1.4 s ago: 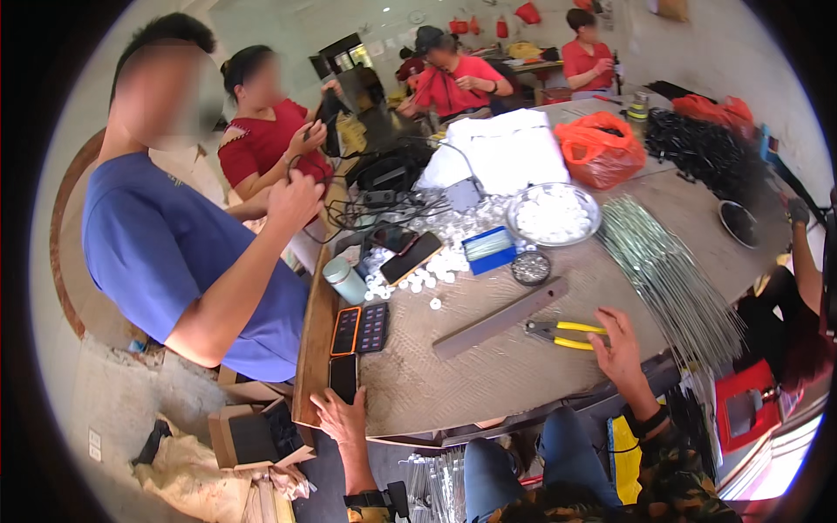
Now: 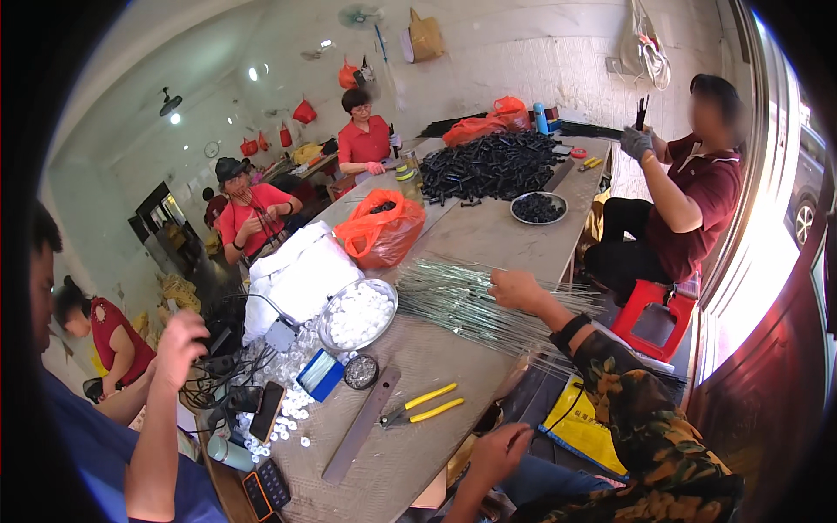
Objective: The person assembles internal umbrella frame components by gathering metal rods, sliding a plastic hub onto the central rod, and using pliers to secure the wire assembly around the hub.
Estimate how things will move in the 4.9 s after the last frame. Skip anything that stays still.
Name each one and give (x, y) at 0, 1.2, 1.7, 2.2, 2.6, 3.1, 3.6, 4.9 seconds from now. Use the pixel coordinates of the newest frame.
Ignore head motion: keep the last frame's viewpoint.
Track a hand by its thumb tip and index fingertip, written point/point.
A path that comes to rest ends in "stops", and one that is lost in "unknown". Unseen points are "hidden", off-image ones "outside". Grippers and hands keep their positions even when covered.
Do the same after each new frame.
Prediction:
bundle of metal umbrella ribs: hidden (387, 445) (347, 458) (352, 435) (317, 461) (286, 471) (333, 454) (331, 474)
left hand: (529, 437)/(525, 424) (340, 449)/(353, 425) (370, 499)/(395, 464) (400, 472)/(395, 447) (342, 494)/(352, 484) (312, 492)/(330, 479) (370, 475)/(371, 460) (333, 463)/(348, 451)
right hand: (491, 292)/(497, 286) (409, 445)/(395, 426) (454, 514)/(450, 522) (447, 493)/(439, 499) (464, 424)/(464, 430) (437, 432)/(427, 436) (424, 495)/(425, 494) (400, 464)/(399, 465)

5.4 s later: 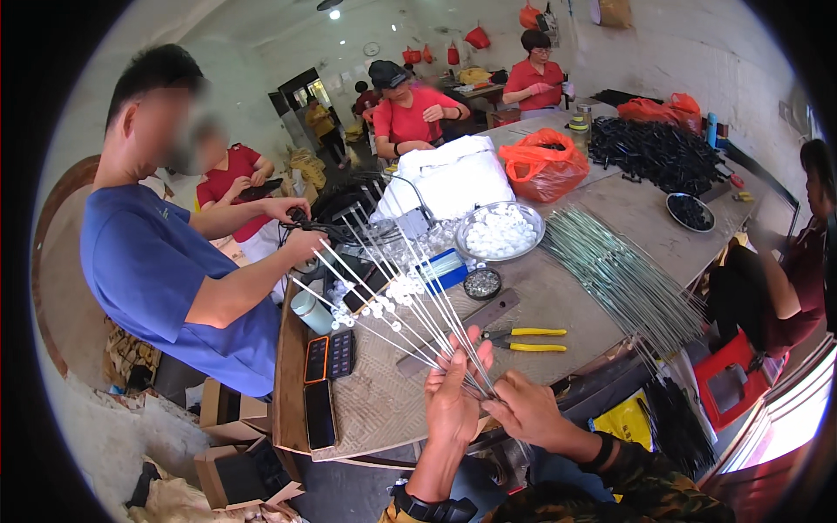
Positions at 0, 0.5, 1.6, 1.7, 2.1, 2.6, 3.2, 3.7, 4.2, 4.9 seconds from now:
bundle of metal umbrella ribs: (445, 337) (448, 336) (419, 350) (412, 351) (435, 370) (469, 338) (424, 352) (439, 354) (464, 343) (469, 353)
left hand: (458, 353)/(465, 337) (477, 363)/(480, 339) (445, 367)/(447, 363) (435, 368)/(439, 362) (444, 370)/(463, 369) (504, 370)/(505, 346) (443, 362)/(440, 339) (479, 382)/(480, 360) (486, 379)/(495, 357) (505, 442)/(467, 401)
right hand: (487, 403)/(504, 392) (499, 400)/(500, 391) (538, 348)/(527, 342) (599, 281)/(600, 277) (622, 279)/(621, 274) (529, 320)/(529, 316) (524, 429)/(517, 415) (492, 407)/(493, 390) (502, 405)/(503, 402) (534, 418)/(522, 418)

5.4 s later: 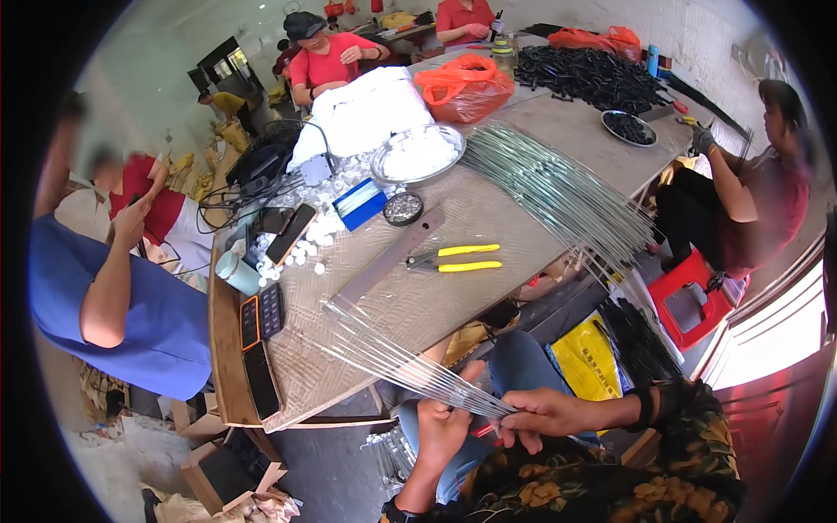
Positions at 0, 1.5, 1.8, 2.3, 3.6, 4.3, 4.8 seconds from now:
bundle of metal umbrella ribs: (447, 388) (535, 391) (536, 387) (493, 377) (368, 368) (359, 384) (373, 400)
left hand: (469, 399)/(474, 371) (497, 331)/(507, 331) (496, 340)/(508, 336) (435, 320)/(450, 318) (527, 411)/(503, 370) (534, 412)/(530, 392) (541, 404)/(542, 398)
right hand: (508, 420)/(499, 429) (547, 416)/(537, 426) (563, 422)/(552, 433) (517, 401)/(507, 413) (369, 376)/(369, 389) (377, 396)/(375, 406) (397, 407)/(396, 414)

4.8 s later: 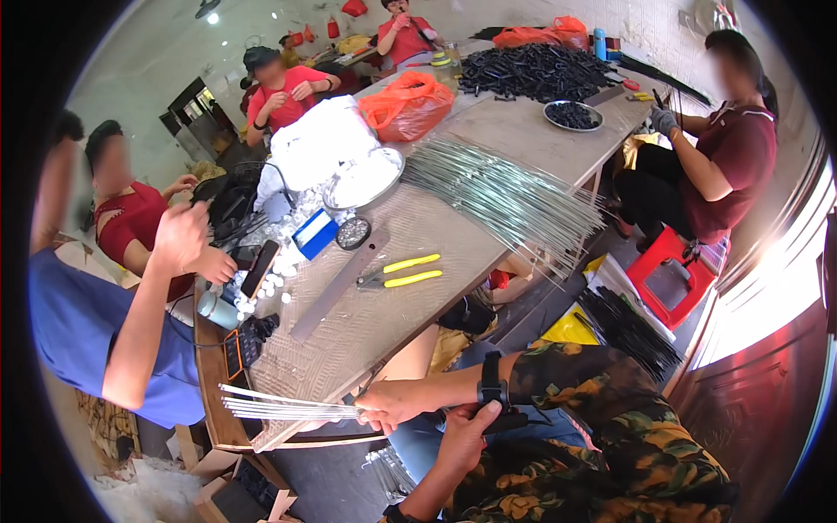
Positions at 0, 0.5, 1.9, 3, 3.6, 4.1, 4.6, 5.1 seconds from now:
bundle of metal umbrella ribs: (340, 412) (347, 428) (451, 378) (462, 388) (497, 403) (491, 398) (399, 335) (291, 297)
left hand: (494, 403)/(498, 397) (496, 397)/(508, 398) (385, 363)/(398, 359) (402, 360)/(410, 361) (441, 355)/(454, 353) (425, 332)/(433, 331) (302, 243)/(321, 246) (213, 216)/(226, 214)
right hand: (361, 417)/(364, 424) (379, 425)/(383, 431) (465, 392)/(464, 405) (479, 404)/(478, 417) (518, 429)/(516, 443) (500, 417)/(495, 430) (448, 381)/(436, 399) (306, 314)/(299, 329)

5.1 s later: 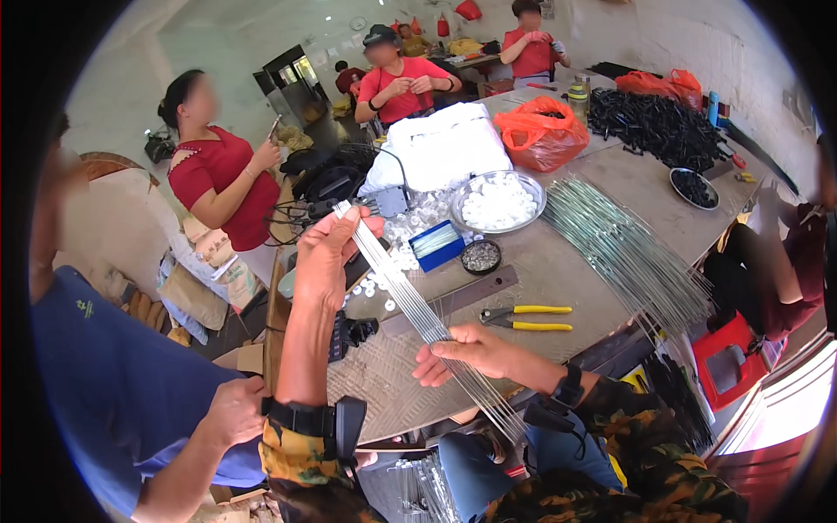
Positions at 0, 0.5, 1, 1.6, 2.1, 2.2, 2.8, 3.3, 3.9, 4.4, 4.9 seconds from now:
bundle of metal umbrella ribs: (429, 327) (424, 316) (429, 350) (445, 379) (455, 382) (447, 381) (446, 375) (442, 371) (448, 362) (447, 374) (449, 377)
yellow-handled pliers: (524, 318) (524, 318) (524, 318) (541, 320) (559, 305) stops
flat brown metal bar: (451, 299) (451, 299) (448, 306) (467, 330) stops
left hand: (352, 211)/(366, 212) (371, 220)/(381, 223) (374, 293)/(384, 294) (424, 368)/(429, 367) (432, 366)/(427, 353) (426, 369)/(421, 356) (431, 363)/(433, 352) (437, 367)/(439, 354) stops
right hand: (437, 346)/(420, 357) (431, 343)/(416, 354) (469, 306)/(460, 294) (495, 329)/(478, 316) (574, 324)/(570, 304) (580, 313)/(578, 293) (472, 211)/(469, 214) (437, 240)/(437, 237) (441, 231)/(431, 224) (464, 353)/(448, 349) (476, 357)/(439, 354)

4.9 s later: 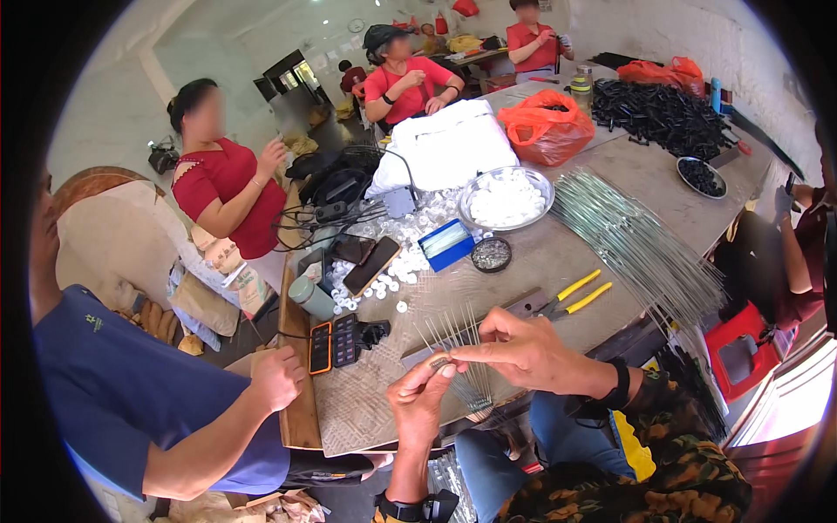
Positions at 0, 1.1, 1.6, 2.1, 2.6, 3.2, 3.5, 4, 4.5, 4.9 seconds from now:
bundle of metal umbrella ribs: (464, 377) (466, 376) (459, 380) (460, 383) (465, 363) (478, 380) stops
short thin wire: (447, 354) (442, 360) (452, 367) (427, 392) (435, 427) hidden hidden hidden hidden hidden
left hand: (452, 367)/(452, 353) (444, 371)/(442, 356) (455, 383)/(456, 365) (461, 394)/(461, 382) (489, 419)/(487, 381) (489, 420)/(485, 370) (499, 415)/(478, 365) (502, 412)/(480, 368) stops
right hand: (491, 356)/(454, 354) (474, 364)/(445, 359) (485, 367)/(468, 360) (465, 398)/(438, 380) (463, 425)/(454, 412) (495, 445)/(489, 432) (449, 272)/(465, 276) (456, 234)/(455, 235) (451, 236)/(450, 234) (453, 233)/(448, 226)

